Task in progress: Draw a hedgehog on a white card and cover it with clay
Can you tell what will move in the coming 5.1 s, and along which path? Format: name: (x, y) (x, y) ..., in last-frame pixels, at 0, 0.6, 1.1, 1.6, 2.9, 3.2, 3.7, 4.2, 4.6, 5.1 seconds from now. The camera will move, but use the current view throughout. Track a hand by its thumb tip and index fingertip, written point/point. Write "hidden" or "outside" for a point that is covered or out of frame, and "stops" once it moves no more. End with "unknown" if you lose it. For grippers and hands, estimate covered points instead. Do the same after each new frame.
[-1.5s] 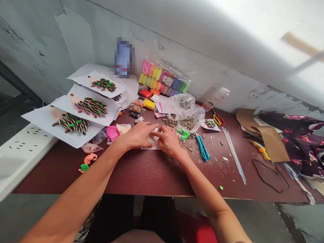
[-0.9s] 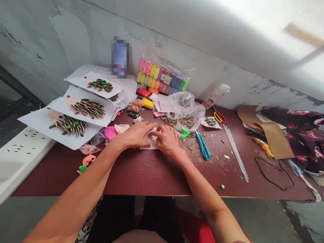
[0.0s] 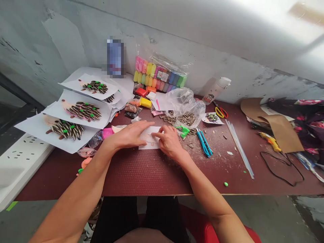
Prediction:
left hand: (145, 140)/(154, 123) (144, 127)/(150, 126) (144, 127)/(150, 127) stops
right hand: (159, 137)/(150, 134) (159, 136)/(150, 134) (155, 137)/(148, 136) (159, 136)/(150, 135) (160, 137)/(151, 135) (159, 139)/(151, 135) (160, 140)/(153, 139) (156, 144)/(151, 141) (154, 144)/(150, 142) (153, 145)/(148, 143)

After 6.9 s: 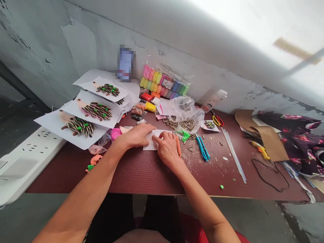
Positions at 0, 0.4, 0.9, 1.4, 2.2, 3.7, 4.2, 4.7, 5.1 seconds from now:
right hand: (158, 141)/(152, 138) (159, 142)/(153, 137) (159, 145)/(152, 142) (157, 146)/(150, 143) (158, 150)/(150, 144) (157, 150)/(148, 143) (159, 152)/(153, 144) (154, 151)/(152, 145) (160, 150)/(158, 144)

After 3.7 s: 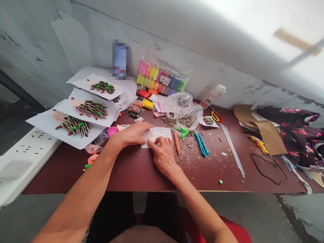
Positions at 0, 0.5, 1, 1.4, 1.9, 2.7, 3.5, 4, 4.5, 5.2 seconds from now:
right hand: (156, 147)/(147, 140) (158, 149)/(152, 142) (152, 149)/(151, 143) (158, 147)/(156, 141) (165, 146)/(159, 139) (167, 137)/(160, 132) (165, 140)/(161, 136) (163, 138)/(158, 136) (162, 139)/(157, 136) (161, 141)/(157, 137)

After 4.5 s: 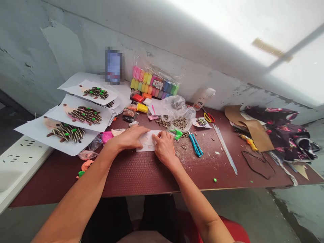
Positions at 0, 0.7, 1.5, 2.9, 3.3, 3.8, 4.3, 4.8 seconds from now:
left hand: (140, 146)/(150, 132) (140, 145)/(150, 131) (141, 144)/(150, 132) (138, 138)/(148, 130) (139, 136)/(148, 130) (140, 136)/(148, 131) (144, 142)/(150, 131) (143, 144)/(151, 131)
right hand: (157, 141)/(152, 139) (156, 144)/(152, 139) (147, 141)/(149, 137) (148, 142)/(150, 138) (153, 141)/(154, 136) (159, 139)/(158, 137) (157, 138)/(156, 134) (154, 142)/(154, 137)

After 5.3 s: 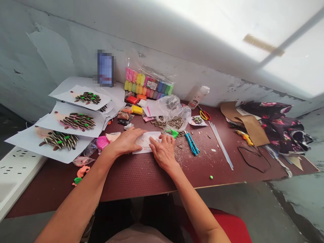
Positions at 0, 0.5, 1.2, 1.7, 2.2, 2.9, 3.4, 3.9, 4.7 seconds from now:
right hand: (150, 144)/(149, 138) (150, 143)/(149, 137) (150, 143)/(151, 138) (151, 145)/(152, 139) (152, 145)/(153, 138) (152, 143)/(154, 137) (152, 143)/(155, 138) (152, 147)/(154, 140) (155, 144)/(157, 140)

